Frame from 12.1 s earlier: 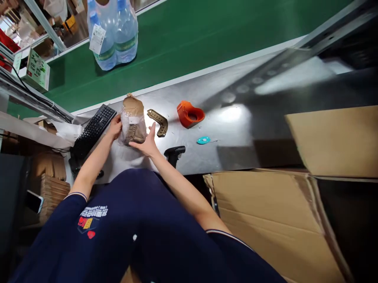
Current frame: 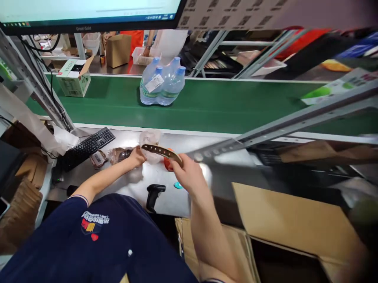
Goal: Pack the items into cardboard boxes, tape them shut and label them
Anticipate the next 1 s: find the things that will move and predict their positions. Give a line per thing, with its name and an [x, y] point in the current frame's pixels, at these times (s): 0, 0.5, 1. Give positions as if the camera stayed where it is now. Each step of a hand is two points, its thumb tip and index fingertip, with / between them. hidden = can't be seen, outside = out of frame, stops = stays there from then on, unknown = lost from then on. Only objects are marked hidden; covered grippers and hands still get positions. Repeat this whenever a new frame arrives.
small brown curved piece with holes: [162, 152] [159, 162] hidden
right hand: [171, 158]/[170, 160] [164, 168]/[167, 164] unknown

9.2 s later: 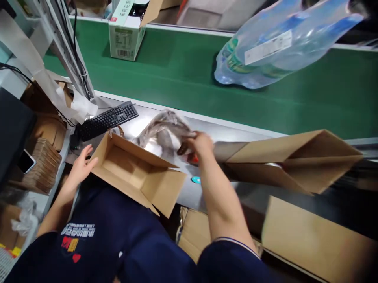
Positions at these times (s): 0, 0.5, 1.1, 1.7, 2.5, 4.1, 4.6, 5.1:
curved tan part in clear plastic bag: [165, 131] [178, 157] [148, 176] [136, 167] [138, 170] [148, 170] stops
small cardboard box: [136, 173] [146, 173] [139, 173] [154, 170] [152, 173] [156, 166] [151, 163] [149, 164]
left hand: [95, 159]/[92, 146] [102, 151]/[108, 151] [106, 151]/[111, 153] [105, 155]/[110, 156] [110, 152]/[113, 140] [141, 167]/[157, 155] [151, 169]/[164, 158] [147, 175]/[161, 176]
right hand: [185, 139]/[188, 137] [216, 169]/[222, 150] [174, 182]/[168, 162] [146, 175]/[141, 161] [144, 177]/[148, 165] unknown

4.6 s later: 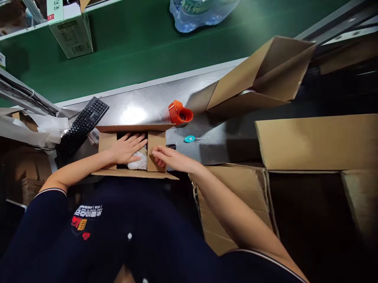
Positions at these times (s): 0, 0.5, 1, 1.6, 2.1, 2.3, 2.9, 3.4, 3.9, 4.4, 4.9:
left hand: [140, 158]/[147, 141] [138, 166]/[152, 160] [138, 169]/[151, 162] [134, 171]/[143, 168] [137, 138]/[135, 130] [138, 139]/[135, 130] [138, 147]/[134, 133] [137, 150]/[135, 134] [136, 150]/[136, 133] [139, 148]/[140, 131] [140, 141]/[137, 129]
right hand: [149, 151]/[155, 156] [164, 129]/[160, 131] [130, 136]/[130, 132] [134, 140]/[133, 129] [137, 152]/[144, 129] [137, 151]/[146, 131] [141, 149]/[144, 133] [143, 149]/[146, 132] [156, 178]/[147, 178] [144, 151]/[150, 133] [141, 146]/[142, 133]

